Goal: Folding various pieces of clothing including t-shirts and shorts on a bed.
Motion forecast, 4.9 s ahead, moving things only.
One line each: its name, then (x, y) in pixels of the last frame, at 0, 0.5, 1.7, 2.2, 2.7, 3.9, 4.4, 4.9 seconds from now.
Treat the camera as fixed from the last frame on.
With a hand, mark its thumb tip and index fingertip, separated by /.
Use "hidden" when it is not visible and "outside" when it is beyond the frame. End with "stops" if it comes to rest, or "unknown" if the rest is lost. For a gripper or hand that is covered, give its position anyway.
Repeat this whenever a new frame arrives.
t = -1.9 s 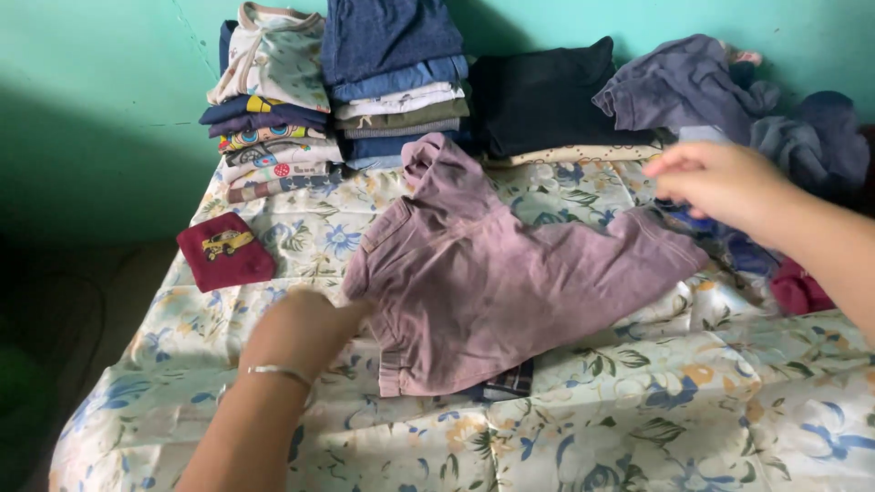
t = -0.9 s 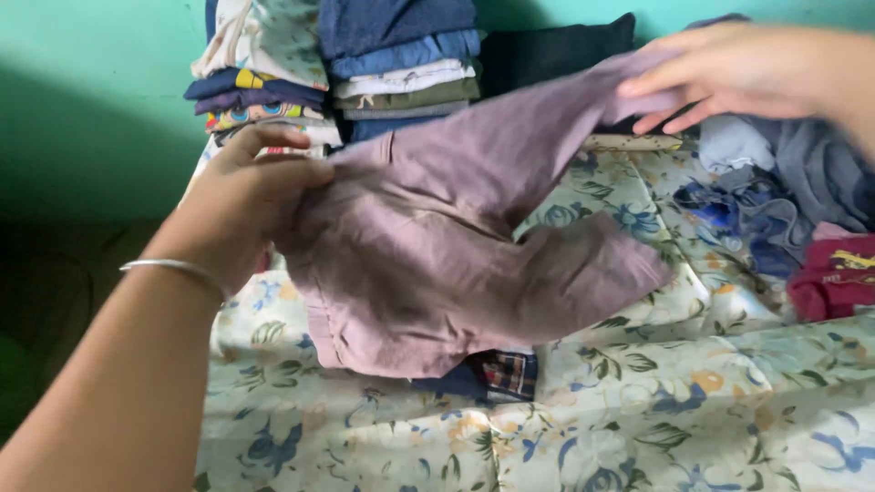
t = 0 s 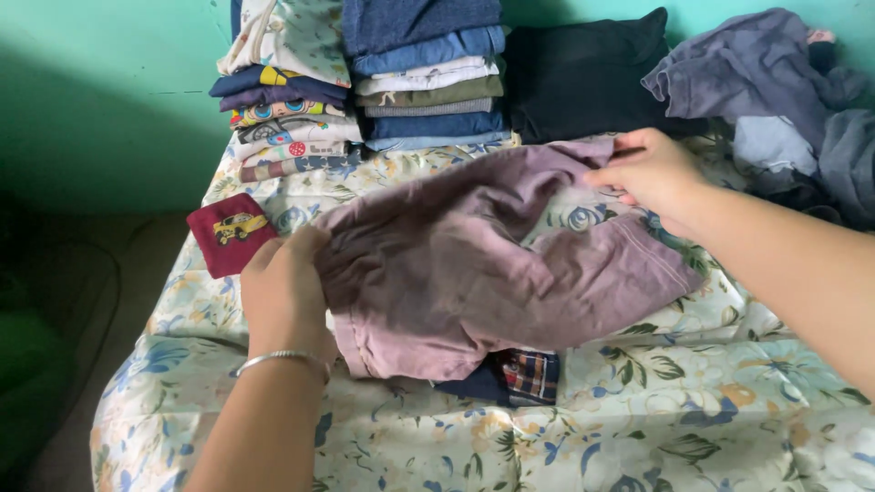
pink toddler pants: (485, 267) (487, 274) (491, 256) (488, 185) (539, 160) (463, 279) (469, 267) (462, 264)
left hand: (319, 231)/(321, 244) (334, 251)/(375, 258) (339, 231)/(350, 240) (286, 116)/(303, 118) outside (352, 237)/(325, 209) (361, 281)/(324, 258) (434, 399)/(407, 350)
right hand: (593, 178)/(607, 150) (568, 171)/(572, 151) (660, 101)/(637, 117) (845, 6)/outside unknown

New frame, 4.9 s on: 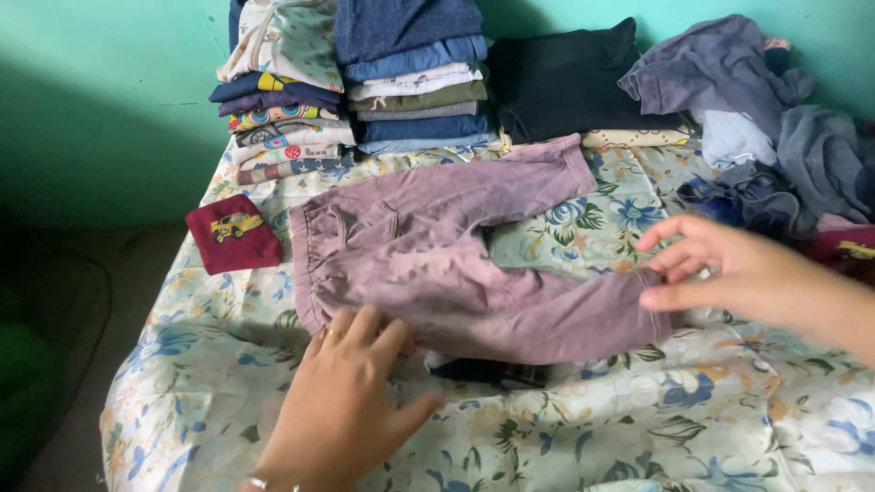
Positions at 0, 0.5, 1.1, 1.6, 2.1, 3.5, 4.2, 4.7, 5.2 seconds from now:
pink toddler pants: (451, 262) (460, 254) (450, 256) (492, 263) (431, 258) (428, 247) (535, 237) (567, 253) (533, 251)
left hand: (427, 391)/(400, 346) (461, 357)/(427, 301) (579, 335)/(544, 278) (350, 332)/(346, 318) (296, 247)/(290, 251) (476, 307)/(446, 259) (543, 268)/(532, 222) (578, 205)/(553, 194) (530, 235)/(521, 186)
right hand: (653, 298)/(643, 261) (652, 222)/(658, 172) (650, 298)/(622, 207) (759, 265)/(739, 256) (568, 149)/(561, 147) (550, 219)/(584, 161) (659, 171)/(663, 152) (633, 211)/(636, 123) (578, 209)/(563, 192)

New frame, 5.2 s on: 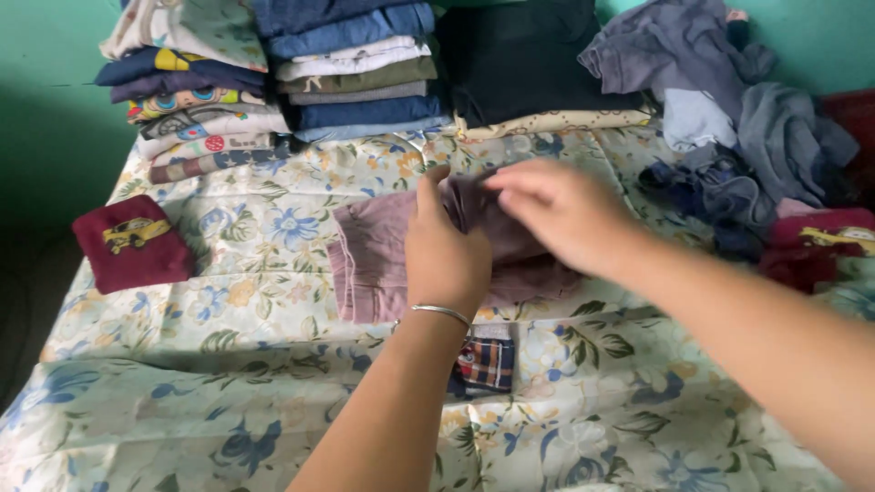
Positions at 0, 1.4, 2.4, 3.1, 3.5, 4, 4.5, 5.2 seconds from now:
pink toddler pants: (472, 239) (413, 273) (430, 254) (422, 259) (459, 212) (479, 238) (457, 234) (457, 234)
left hand: (467, 222)/(454, 169) (359, 204)/(374, 209) (392, 235)/(378, 192) (420, 178)/(417, 167) (416, 234)/(415, 209) (471, 221)/(457, 144) (430, 198)/(407, 156) (382, 224)/(333, 205)
right hand: (515, 193)/(500, 174) (392, 247)/(378, 214) (463, 204)/(472, 163) (475, 264)/(476, 233) (546, 241)/(527, 220) (485, 219)/(471, 176) (541, 185)/(542, 151) (511, 205)/(505, 185)

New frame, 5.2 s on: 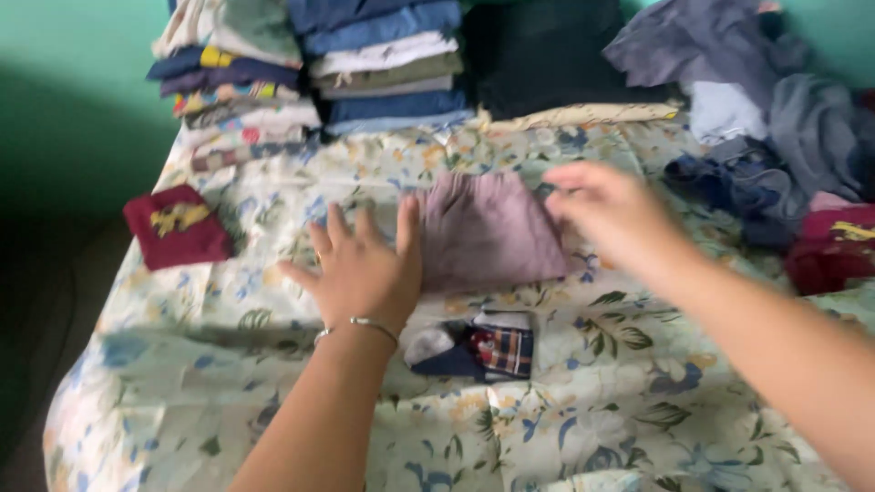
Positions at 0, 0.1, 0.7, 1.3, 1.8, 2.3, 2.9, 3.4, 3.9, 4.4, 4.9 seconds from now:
pink toddler pants: (485, 232) (485, 232) (476, 210) (436, 50) outside outside outside outside stops
dark purple pants with navy cuffs: (704, 44) (704, 44) (704, 44) (704, 44) (704, 44) (704, 44) (704, 44) (704, 44) (704, 44) (793, 118) outside
left hand: (416, 224)/(369, 205) (401, 217)/(359, 219) (445, 250)/(400, 225) (404, 107)/(379, 89) outside outside outside (362, 21)/outside (652, 0)/outside (780, 22)/(772, 20) outside
right hand: (543, 208)/(537, 188) (574, 195)/(566, 179) (520, 232)/(538, 210) (494, 89)/(496, 65) outside unknown

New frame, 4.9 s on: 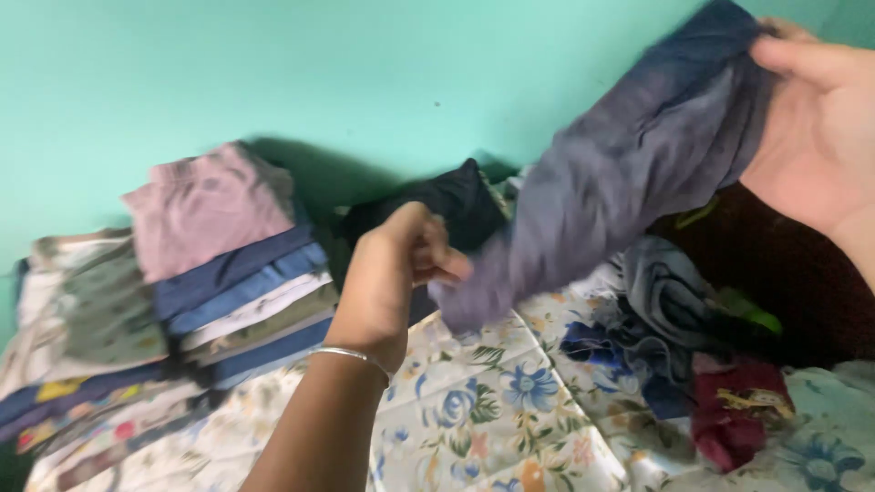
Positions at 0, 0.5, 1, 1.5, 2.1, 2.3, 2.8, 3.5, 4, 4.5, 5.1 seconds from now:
dark purple pants with navy cuffs: (622, 178) (446, 336) (449, 409) (425, 472) outside outside outside outside outside outside outside
left hand: (422, 205)/(429, 235) (317, 230)/(340, 186) outside outside outside outside outside/(180, 481) outside outside outside outside/(207, 469)
right hand: (765, 51)/(731, 37) (492, 324)/(460, 264) (589, 253)/(557, 222) (496, 319)/(513, 319) (534, 271)/(529, 267) (543, 287)/(534, 289) (506, 278)/(508, 250) (457, 326)/(470, 315) (500, 291)/(511, 296) (597, 196)/(563, 202) (504, 327)/(500, 272)

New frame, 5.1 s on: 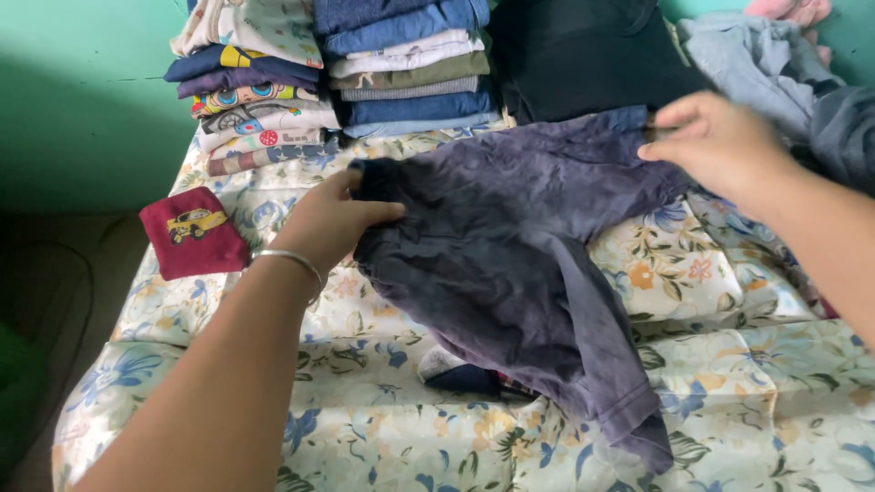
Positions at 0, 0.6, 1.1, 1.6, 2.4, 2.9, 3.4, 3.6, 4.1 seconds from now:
dark purple pants with navy cuffs: (520, 246) (511, 253) (510, 257) (510, 270) (485, 260) (485, 260) (485, 260) (485, 260) (468, 277)
left hand: (403, 217)/(369, 182) (371, 200)/(364, 197) (373, 228)/(356, 185) (380, 217)/(356, 193) (475, 224)/(446, 172) (483, 244)/(453, 181) (460, 220)/(439, 165) (400, 222)/(366, 167) (358, 236)/(332, 241)
right hand: (646, 164)/(660, 115) (655, 156)/(654, 156) (654, 161)/(647, 149) (607, 153)/(633, 166) (528, 188)/(528, 144) (472, 206)/(468, 166) (500, 210)/(495, 165) (597, 202)/(595, 154) (502, 331)/(536, 332)

